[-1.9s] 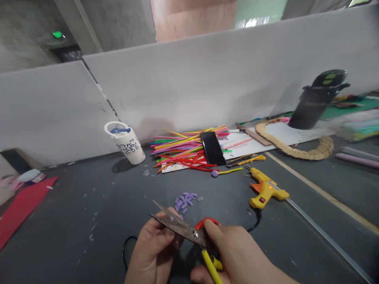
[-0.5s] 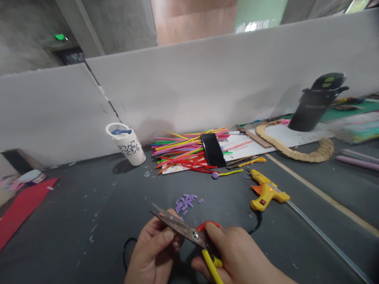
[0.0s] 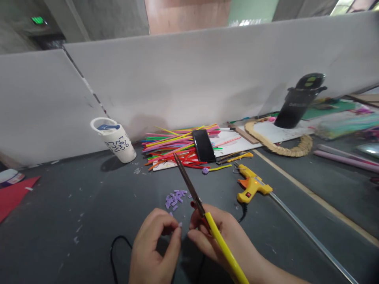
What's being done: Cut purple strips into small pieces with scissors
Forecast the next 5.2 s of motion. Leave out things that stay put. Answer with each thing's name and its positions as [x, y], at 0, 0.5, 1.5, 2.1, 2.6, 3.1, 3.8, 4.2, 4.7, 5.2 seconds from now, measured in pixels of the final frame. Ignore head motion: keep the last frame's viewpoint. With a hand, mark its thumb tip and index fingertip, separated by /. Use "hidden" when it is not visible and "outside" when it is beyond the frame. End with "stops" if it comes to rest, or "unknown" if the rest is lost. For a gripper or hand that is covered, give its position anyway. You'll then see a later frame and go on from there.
scissors with yellow and red handles: [202, 211] [198, 214] [193, 211] [194, 208] [188, 220] [187, 221] [188, 222] [188, 228] [187, 225] [187, 224]
small purple strip: [180, 225] [176, 220] [167, 211] [167, 201] [162, 209] stops
left hand: [176, 228]/[179, 236] [187, 236]/[193, 245] [167, 213]/[166, 215] [167, 200]/[166, 199] [168, 212]/[164, 207] [166, 213]/[163, 209] [166, 213]/[164, 209] [165, 214]/[164, 211] [167, 214]/[165, 211] [167, 214]/[164, 206]
right hand: [192, 235]/[194, 233] [196, 236]/[198, 237] [182, 240]/[194, 225] [185, 232]/[196, 217] [181, 256]/[194, 227] [179, 259]/[196, 232] [179, 257]/[197, 233] [180, 258]/[195, 243] [179, 259]/[196, 237] [179, 260]/[197, 240]

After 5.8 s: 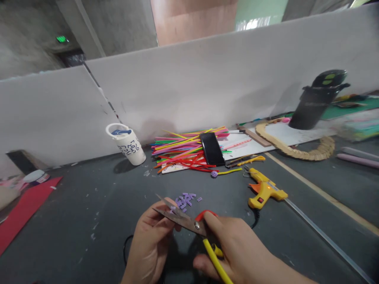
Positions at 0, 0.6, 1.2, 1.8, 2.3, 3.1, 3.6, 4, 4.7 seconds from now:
right hand: [193, 261]/[207, 240] [192, 263]/[207, 242] [194, 252]/[209, 242] [191, 268]/[206, 238] [190, 277]/[207, 241] [191, 263]/[211, 245] [191, 267]/[208, 239] [191, 267]/[207, 239] [193, 264]/[207, 239]

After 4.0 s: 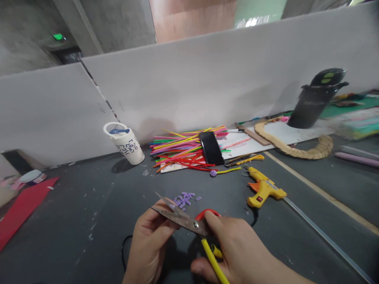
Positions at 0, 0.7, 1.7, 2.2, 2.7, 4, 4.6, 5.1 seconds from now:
scissors with yellow and red handles: [197, 226] [197, 225] [196, 224] [204, 214] [199, 216] [196, 224] stops
small purple strip: [172, 207] [173, 206] [173, 205] [180, 212] [177, 202] [173, 205] stops
left hand: [179, 218]/[176, 217] [177, 216]/[175, 216] [176, 215]/[176, 212] [179, 213]/[179, 219] [176, 212]/[174, 210] [177, 214]/[172, 212] [175, 213]/[173, 210] [173, 215]/[170, 216]
right hand: [189, 267]/[206, 239] [191, 264]/[206, 239] [191, 260]/[208, 239] [198, 233]/[211, 234] [190, 252]/[205, 225] [187, 263]/[206, 234] [187, 258]/[208, 238] [190, 252]/[206, 230]

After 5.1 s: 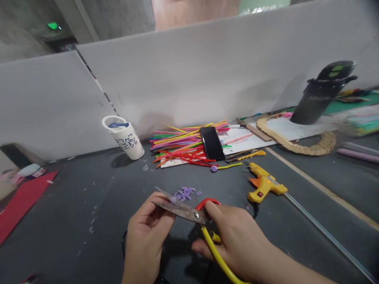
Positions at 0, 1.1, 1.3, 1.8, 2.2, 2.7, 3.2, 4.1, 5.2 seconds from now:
scissors with yellow and red handles: [197, 216] [197, 216] [197, 216] [196, 216] [207, 207] [215, 202] [218, 203] [217, 201] [199, 212]
small purple strip: [174, 200] [174, 199] [174, 199] [174, 198] [181, 208] [203, 225] [204, 225] [202, 221] [178, 199]
left hand: [173, 209]/[171, 210] [179, 209]/[177, 210] [180, 208]/[178, 207] [178, 210]/[177, 205] [181, 210]/[181, 217] [197, 225]/[202, 231] [204, 225]/[207, 229] [200, 223]/[200, 230] [179, 208]/[177, 205]
right hand: [190, 245]/[206, 224] [190, 241]/[207, 225] [189, 241]/[207, 224] [191, 239]/[208, 225] [199, 223]/[212, 226] [207, 220]/[209, 223] [206, 220]/[207, 222] [207, 218]/[209, 222] [190, 247]/[206, 221]

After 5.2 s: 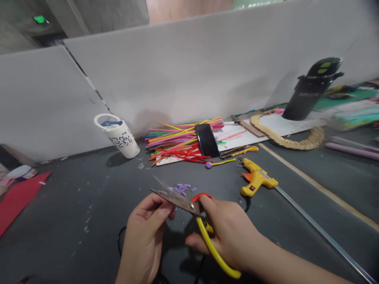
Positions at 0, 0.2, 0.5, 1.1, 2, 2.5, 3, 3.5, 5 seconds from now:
scissors with yellow and red handles: [193, 207] [192, 210] [192, 212] [192, 213] [192, 212] [198, 207] [209, 199] [207, 202] [190, 209]
small purple strip: [171, 195] [170, 193] [169, 193] [167, 195] [168, 195] [175, 202] [195, 215] hidden [165, 199]
left hand: [172, 204]/[170, 201] [171, 204]/[166, 199] [173, 205]/[168, 200] [172, 206]/[164, 199] [172, 204]/[169, 200] [176, 204]/[173, 206] [190, 215]/[194, 225] [196, 219]/[198, 217] [166, 204]/[162, 202]
right hand: [184, 241]/[200, 216] [182, 244]/[200, 219] [181, 246]/[201, 220] [183, 251]/[200, 220] [185, 232]/[204, 222] [192, 225]/[202, 222] [201, 214]/[204, 216] [200, 216]/[201, 217] [187, 226]/[202, 215]

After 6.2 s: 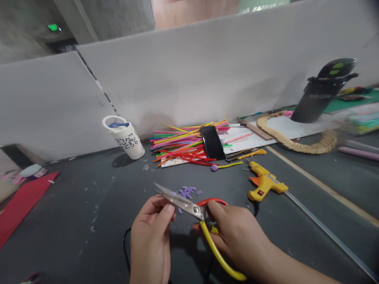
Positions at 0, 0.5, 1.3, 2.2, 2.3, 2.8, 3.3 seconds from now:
scissors with yellow and red handles: [197, 211] [199, 212] [198, 214] [207, 205] [213, 201] stops
small purple strip: [172, 200] [175, 196] [176, 197] [182, 205] [189, 208] [204, 218] [204, 218]
left hand: [172, 205]/[170, 205] [178, 208]/[175, 203] [180, 209]/[174, 202] [182, 208]/[180, 210] [188, 211]/[188, 216] [200, 217]/[203, 224] [203, 220]/[209, 223]
right hand: [196, 223]/[211, 223] [192, 237]/[208, 221] [193, 236]/[208, 222] [200, 220]/[212, 224] [204, 217]/[212, 222] [208, 215]/[210, 219] [204, 216]/[207, 217]

